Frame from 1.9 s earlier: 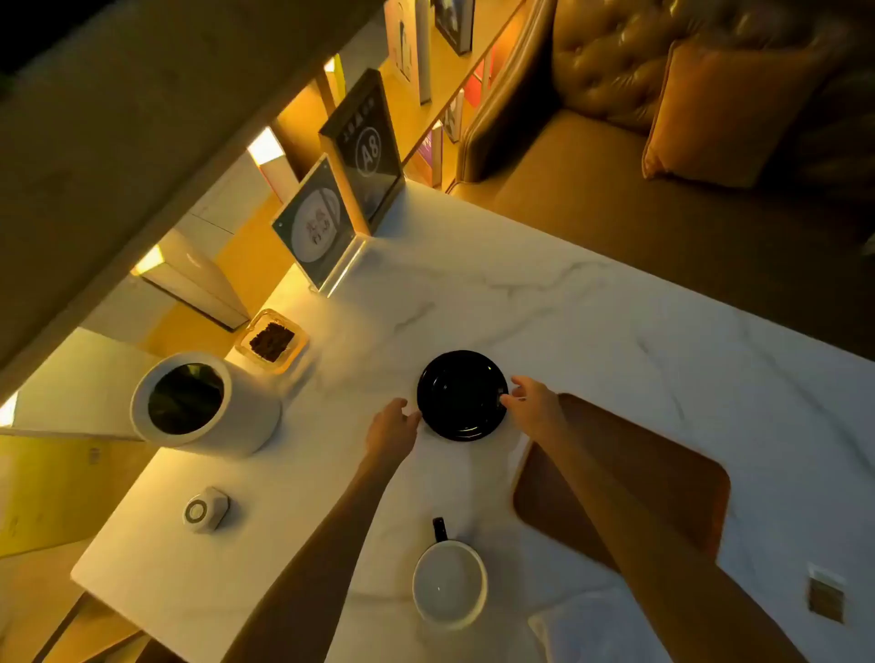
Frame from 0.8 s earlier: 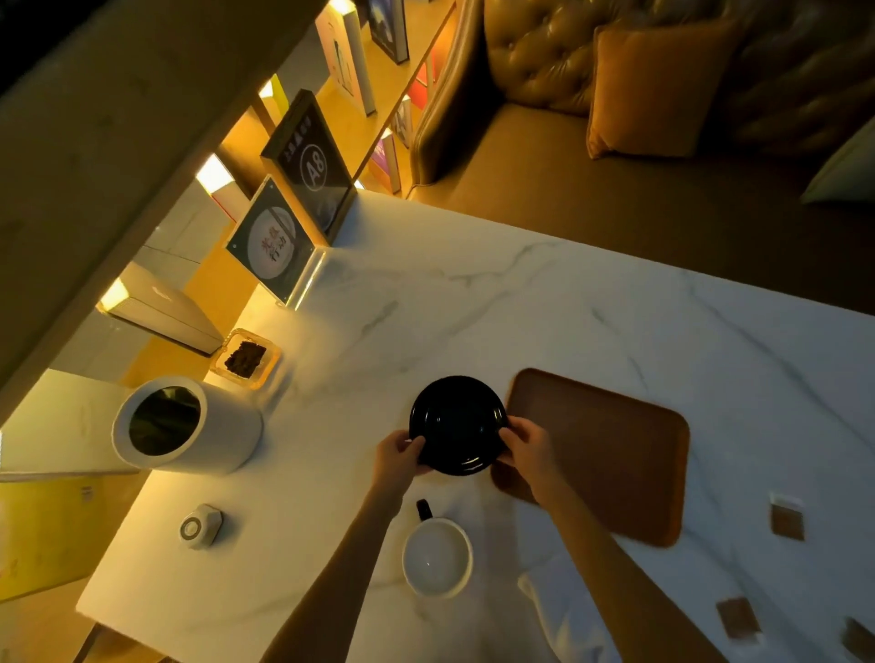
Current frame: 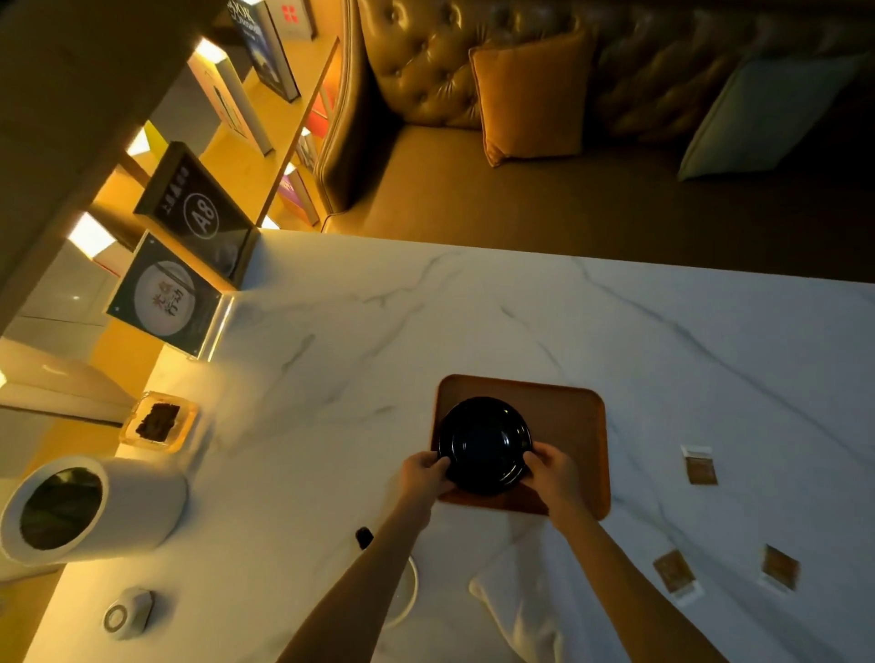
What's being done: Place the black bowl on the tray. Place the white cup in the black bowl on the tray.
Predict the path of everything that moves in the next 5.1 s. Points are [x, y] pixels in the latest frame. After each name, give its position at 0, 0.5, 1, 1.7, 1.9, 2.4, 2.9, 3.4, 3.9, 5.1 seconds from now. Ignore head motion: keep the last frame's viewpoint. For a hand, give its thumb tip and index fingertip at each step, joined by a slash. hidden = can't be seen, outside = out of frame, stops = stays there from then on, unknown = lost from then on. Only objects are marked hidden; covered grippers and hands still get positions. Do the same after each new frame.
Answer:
left hand: [447, 462]/[451, 461] [443, 451]/[445, 457] [440, 449]/[447, 455] [439, 450]/[448, 457] [440, 450]/[446, 456] [435, 459]/[438, 469] [358, 588]/[370, 583] outside/[382, 659] outside [347, 615]/[342, 592]
right hand: [525, 458]/[527, 448] [520, 449]/[523, 442] [521, 448]/[524, 443] [520, 447]/[524, 442] [521, 446]/[524, 441] [524, 457]/[524, 453] [539, 568]/[532, 570] [600, 633]/[588, 627] [531, 661]/[521, 660] [401, 594]/[419, 555]

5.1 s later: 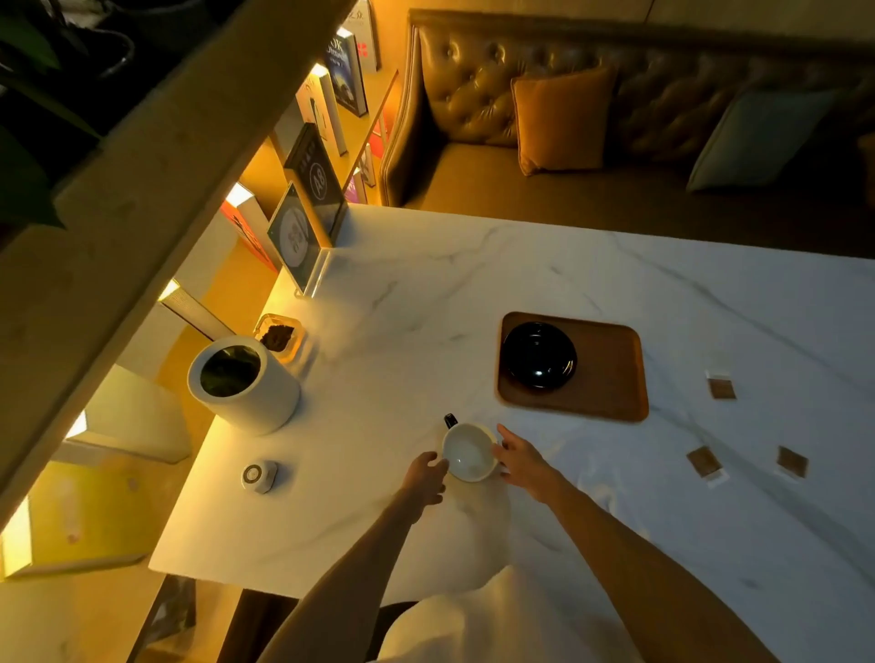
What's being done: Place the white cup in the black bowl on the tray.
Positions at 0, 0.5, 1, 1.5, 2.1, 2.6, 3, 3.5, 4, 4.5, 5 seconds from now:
white cup with black handle: [469, 452] [473, 447] [536, 364] [542, 351] [544, 348] stops
left hand: [449, 462]/[437, 456] [459, 457]/[453, 439] [525, 368]/[516, 354] [529, 351]/[522, 338] [529, 343]/[524, 338] [527, 343]/[523, 338] [527, 344]/[524, 340] [526, 344]/[523, 339] [525, 344]/[522, 340] [525, 343]/[522, 339] [521, 347]/[510, 349]
right hand: [493, 443]/[500, 427] [494, 448]/[491, 427] [555, 375]/[558, 358] [560, 357]/[563, 347] [570, 344]/[563, 350] [567, 350]/[563, 351] [565, 350]/[562, 358] [565, 346]/[561, 358] [566, 346]/[562, 357] [566, 348]/[562, 359] [578, 355]/[571, 363]

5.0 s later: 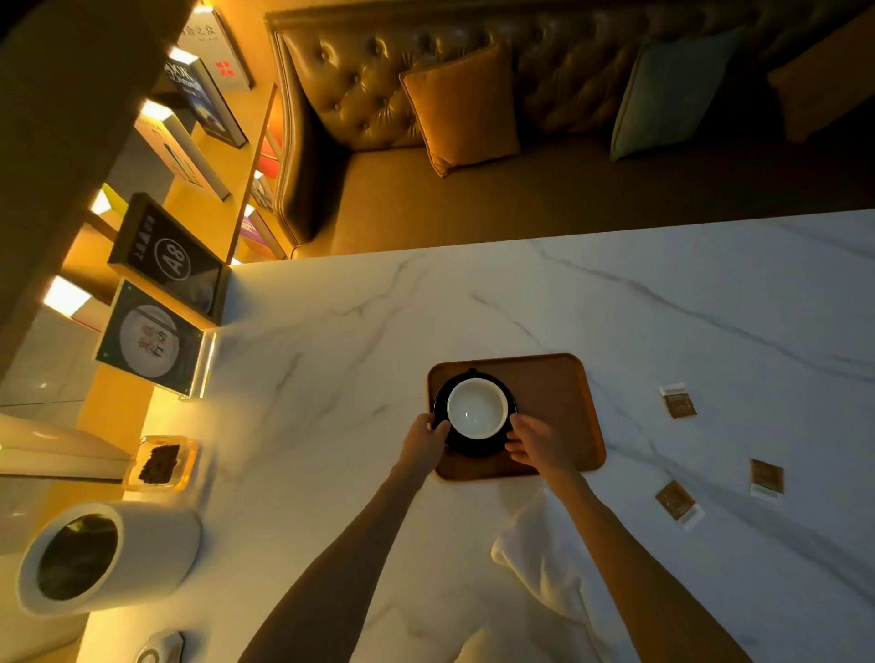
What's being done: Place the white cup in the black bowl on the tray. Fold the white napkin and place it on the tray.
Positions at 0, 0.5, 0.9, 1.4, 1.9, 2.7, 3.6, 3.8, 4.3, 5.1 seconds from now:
white cloth napkin: [550, 558] [550, 558] [550, 558] [550, 558] [562, 562] [647, 448] outside outside outside outside
left hand: [446, 421]/[437, 419] [434, 541]/[437, 542] [470, 571]/[476, 571] [503, 563]/[488, 553] [519, 557]/[508, 553] [611, 426]/[625, 431] outside outside unknown
right hand: [512, 417]/[509, 421] [594, 549]/[584, 553] [668, 594]/[646, 611] [672, 604]/[669, 612] [624, 612]/[622, 591] [774, 458]/[781, 446] outside outside unknown

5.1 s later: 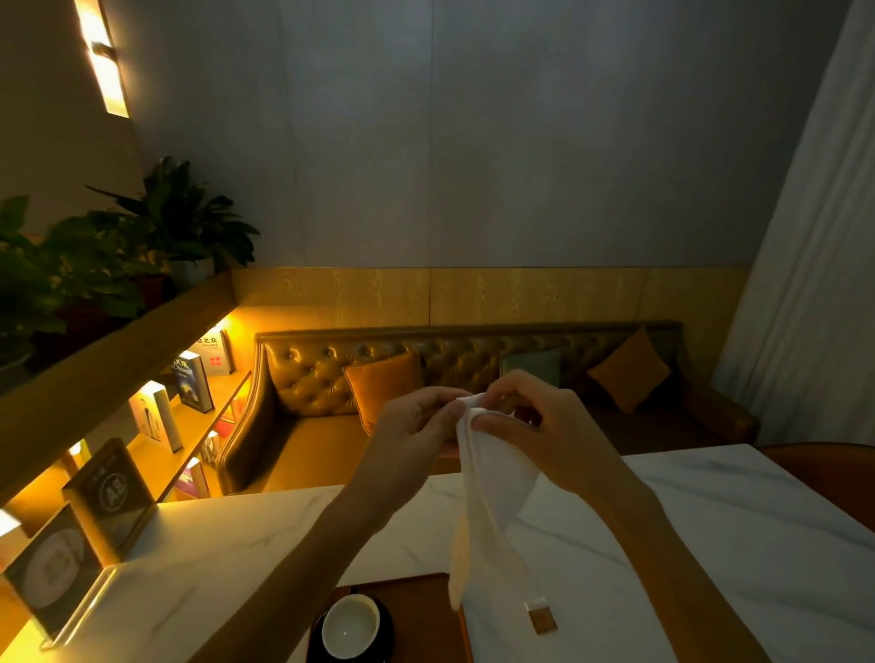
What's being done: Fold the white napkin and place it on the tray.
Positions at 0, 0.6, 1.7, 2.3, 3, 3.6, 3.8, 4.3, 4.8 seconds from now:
white cloth napkin: [492, 492] [483, 516] [472, 475] [469, 479] [505, 441] [459, 450] [454, 446] [455, 454] [444, 541]
left hand: [461, 404]/[479, 395] [451, 413]/[474, 405] [429, 384]/[445, 374] [461, 429]/[460, 412] [427, 471]/[434, 466] [360, 425]/[359, 426] [356, 411]/[356, 409] [365, 418]/[370, 421] [442, 498]/[444, 502]
right hand: [481, 420]/[482, 398] [458, 424]/[472, 411] [511, 400]/[515, 366] [462, 377]/[460, 366] [556, 334]/[558, 328] [553, 395]/[551, 392] [553, 399]/[555, 394] [547, 406]/[547, 403] [447, 507]/[448, 501]

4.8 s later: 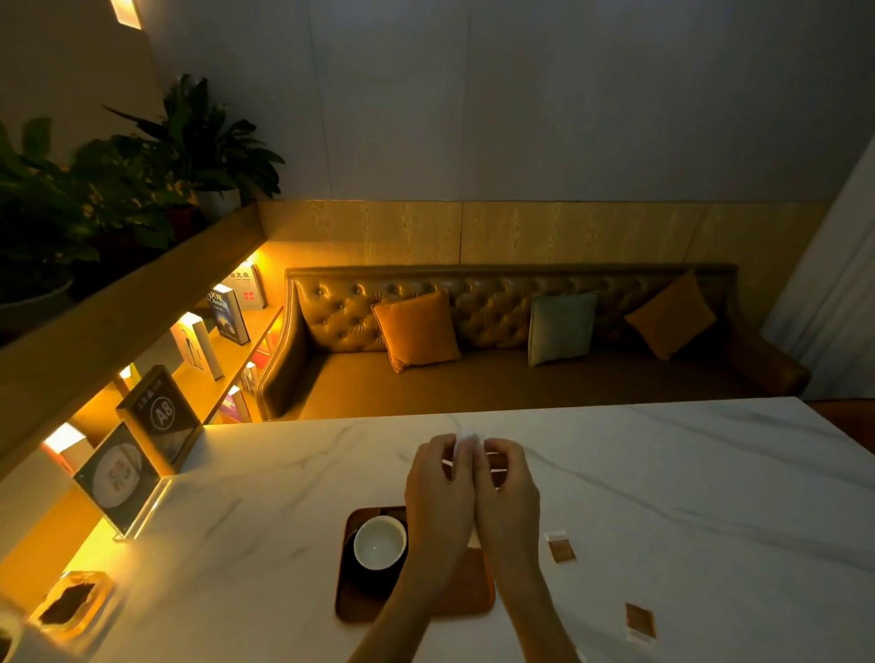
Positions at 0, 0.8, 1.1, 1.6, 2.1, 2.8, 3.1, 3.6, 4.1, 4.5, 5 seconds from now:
white cloth napkin: [472, 478] [458, 521] [459, 521] [464, 517] [477, 526] [461, 519] [468, 518] [476, 511] [489, 518] [488, 516] [490, 490]
left hand: [470, 437]/[473, 441] [444, 476]/[445, 480] [443, 479]/[441, 478] [447, 477]/[457, 469] [430, 503]/[474, 519] [414, 465]/[415, 465] [429, 487]/[430, 480] [438, 508]/[442, 485] [411, 508]/[453, 515] [419, 506]/[442, 526] [455, 523]/[454, 473]
right hand: [475, 446]/[476, 440] [461, 485]/[464, 477] [461, 492]/[468, 482] [458, 491]/[462, 474] [502, 501]/[497, 464] [508, 501]/[505, 473] [515, 501]/[514, 472] [522, 506]/[531, 453] [537, 499]/[534, 488] [536, 505]/[536, 505] [534, 513]/[527, 458]

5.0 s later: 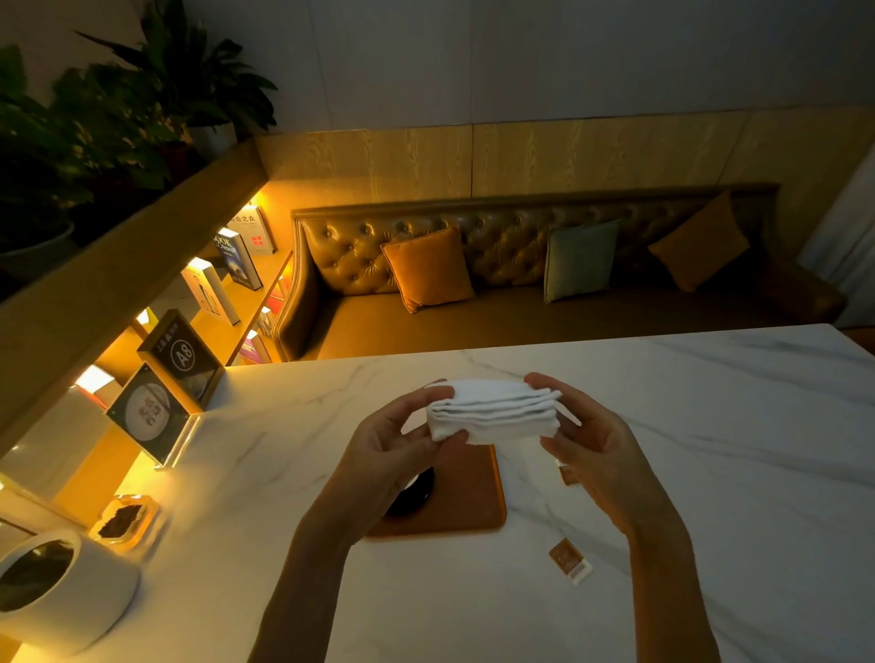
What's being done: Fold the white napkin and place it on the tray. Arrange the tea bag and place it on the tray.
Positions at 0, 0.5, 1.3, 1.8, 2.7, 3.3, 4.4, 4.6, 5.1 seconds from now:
white cloth napkin: [494, 411] [496, 419] [477, 449] [472, 497] [470, 497] stops
left hand: [456, 443]/[456, 395] [453, 418]/[458, 407] [429, 419]/[449, 423] [443, 475]/[447, 479] [456, 487]/[443, 491] [454, 542]/[452, 499] [481, 532]/[474, 513] [500, 543]/[494, 537] [557, 549]/[555, 553]
right hand: [538, 433]/[533, 380] [537, 416]/[533, 393] [523, 425]/[513, 414] [494, 480]/[496, 476] [484, 480]/[488, 482] [477, 525]/[479, 493] [532, 521]/[532, 526] [579, 549]/[578, 554] [603, 561]/[604, 571]

